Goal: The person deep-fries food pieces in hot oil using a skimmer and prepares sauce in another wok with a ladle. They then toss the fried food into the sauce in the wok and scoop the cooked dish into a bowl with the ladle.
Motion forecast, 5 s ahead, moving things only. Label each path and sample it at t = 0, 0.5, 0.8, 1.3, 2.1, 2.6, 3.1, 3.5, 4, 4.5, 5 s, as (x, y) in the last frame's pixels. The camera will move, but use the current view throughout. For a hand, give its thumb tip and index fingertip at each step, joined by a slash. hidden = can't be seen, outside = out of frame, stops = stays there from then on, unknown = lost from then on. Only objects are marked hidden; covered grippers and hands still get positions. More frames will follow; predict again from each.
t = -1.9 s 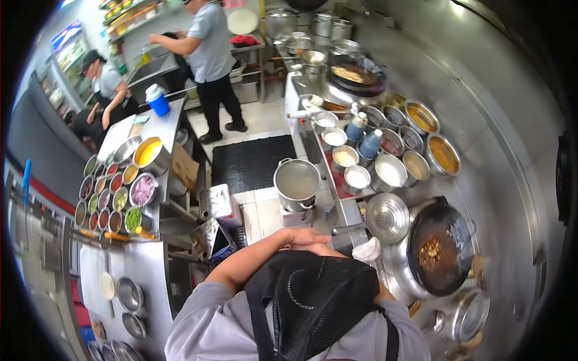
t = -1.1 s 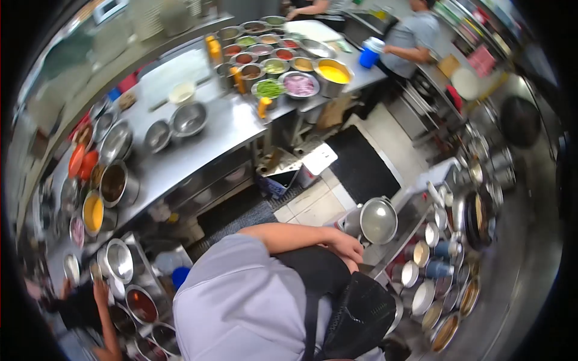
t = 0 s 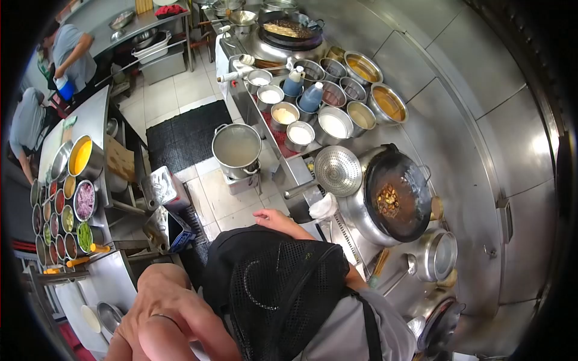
wire skimmer with wooden handle: (227, 5) (227, 5) (227, 5) (227, 5) (227, 5) (227, 5) (227, 5) (227, 5) (227, 3) outside outside
right hand: (257, 218)/(255, 212) (256, 220)/(254, 214) (260, 219)/(257, 213) (262, 217)/(258, 212) (203, 194)/(208, 194) (200, 133)/(198, 130) (177, 66)/(177, 65) (199, 35)/(201, 35) (225, 14)/(232, 14) (233, 1)/outside (247, 19)/(257, 14)

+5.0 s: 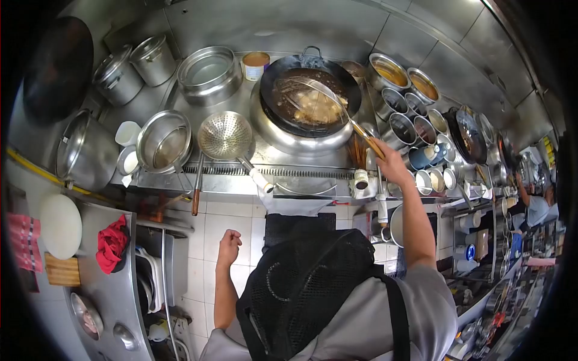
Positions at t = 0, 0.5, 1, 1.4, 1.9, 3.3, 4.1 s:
wire skimmer with wooden handle: (312, 100) (359, 71) (321, 78) (307, 87) (311, 91) (345, 72) (303, 79)
fried food pieces: (318, 106) (318, 106) (306, 97) (307, 103) (309, 109) (319, 93) (304, 95)
left hand: (234, 237)/(238, 234) (272, 241)/(275, 239) (273, 241)/(276, 239) (256, 245)/(260, 243) (252, 243)/(255, 241) (270, 244)/(272, 242) (258, 246)/(261, 244)
right hand: (380, 157)/(375, 135) (376, 128)/(380, 111) (341, 125)/(340, 112) (349, 140)/(348, 120) (357, 158)/(358, 137) (363, 122)/(365, 108) (344, 127)/(343, 108)

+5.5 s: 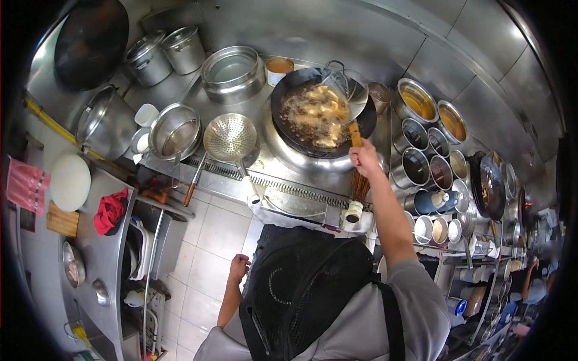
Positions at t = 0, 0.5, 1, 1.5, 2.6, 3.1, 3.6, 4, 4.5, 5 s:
wire skimmer with wooden handle: (343, 98) (316, 97) (353, 85) (348, 110) (298, 100) (306, 115) (363, 92) (333, 98) (312, 88) (344, 87)
fried food pieces: (321, 112) (312, 118) (313, 123) (320, 121) (301, 120) (312, 124) (329, 113) (312, 113) (307, 118) (307, 118)
left hand: (244, 258)/(247, 255) (242, 257)/(246, 255) (237, 251)/(241, 248) (244, 256)/(247, 253) (239, 254)/(242, 252) (244, 253)/(246, 251) (245, 262)/(248, 260) (230, 242)/(233, 240) (233, 244)/(236, 243) (232, 233)/(236, 231)
right hand: (351, 147)/(353, 136) (346, 161)/(351, 143) (374, 156)/(379, 136) (341, 161)/(346, 152) (339, 173)/(341, 152) (353, 186)/(355, 166) (383, 160)/(388, 141) (332, 152)/(340, 141) (348, 163)/(351, 143) (370, 170)/(378, 149)

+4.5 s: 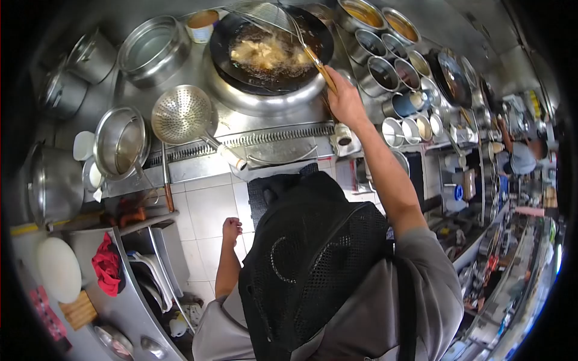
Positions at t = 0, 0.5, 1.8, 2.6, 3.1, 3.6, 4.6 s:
wire skimmer with wooden handle: (266, 20) (295, 7) (289, 34) (277, 45) (313, 27) (311, 5) outside
fried food pieces: (265, 55) (265, 55) (270, 59) (258, 51) (281, 38) (283, 21) (266, 0)
left hand: (235, 220)/(238, 217) (228, 210)/(230, 206) (223, 213)/(223, 209) (240, 229)/(241, 225) (243, 227)/(244, 222) (236, 219)/(238, 215) (233, 218)/(234, 214)
right hand: (333, 88)/(330, 66) (360, 88)/(362, 65) (361, 77)/(353, 63) (304, 85)/(302, 87) (327, 78)/(325, 79) (327, 75)/(324, 64) (324, 74)/(319, 61)

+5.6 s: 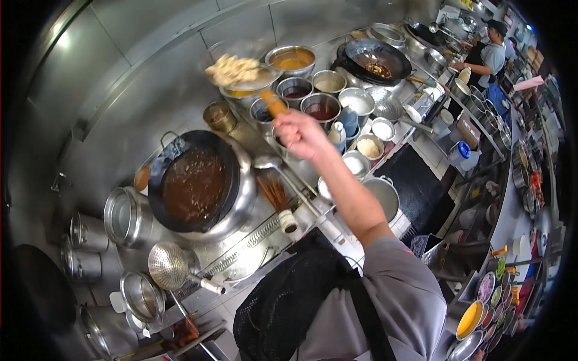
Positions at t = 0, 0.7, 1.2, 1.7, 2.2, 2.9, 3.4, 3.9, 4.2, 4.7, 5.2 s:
wire skimmer with wooden handle: (240, 69) (372, 53) (358, 49) (159, 142) (121, 258) (143, 297) (143, 297) hidden hidden hidden hidden
fried food pieces: (232, 69) (380, 62) stops
long steel ladle: hidden hidden hidden hidden hidden hidden hidden hidden hidden (445, 62) (428, 58)
left hand: (249, 311)/(249, 310) (250, 305)/(252, 305) (251, 316)/(255, 317) (195, 338)/(196, 335) (164, 321)/(163, 315) (164, 335)/(160, 330) (407, 276)/(413, 271) (462, 232)/(462, 237) (459, 181)/(457, 186) (449, 120)/(449, 119) (410, 114)/(401, 118)
right hand: (282, 117)/(285, 117) (390, 77)/(393, 68) (386, 63)/(382, 61) (222, 180)/(221, 185) (157, 293)/(155, 287) (183, 306)/(179, 291) (368, 279)/(367, 278) (439, 245)/(439, 240) (469, 197)/(471, 201) (474, 133)/(473, 128) (442, 82)/(440, 77)

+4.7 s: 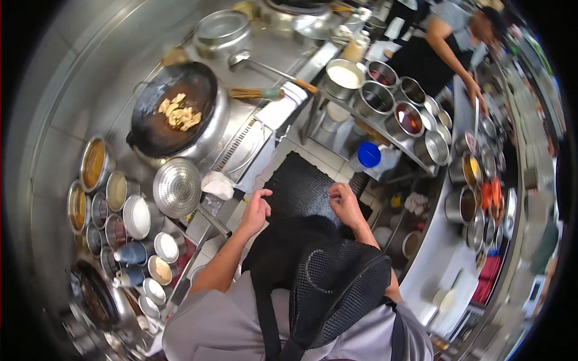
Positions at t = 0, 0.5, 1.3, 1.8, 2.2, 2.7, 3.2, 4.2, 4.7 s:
fried food pieces: (180, 112) (180, 112) (180, 112) (188, 118) (182, 120) (173, 116) (173, 91) (186, 94) (191, 90)
black wok with sauce: (173, 109) (173, 109) (173, 109) (174, 111) (173, 110) (171, 108) (188, 104) (190, 100) (200, 104)
long steel ladle: (262, 68) (256, 56) (194, 61) (198, 90) (193, 94) (186, 98) (215, 68) (213, 72) (226, 66)
white cloth: (217, 185) (217, 185) (205, 140) (206, 130) (207, 128) (209, 125) (230, 118) (226, 110) (245, 130)
left hand: (264, 198)/(269, 191) (218, 186)/(209, 194) (189, 147)/(198, 136) (208, 120)/(211, 133) unknown
right hand: (334, 197)/(331, 189) (298, 80)/(295, 72) (237, 68)/(233, 63) (250, 61)/(233, 60) unknown

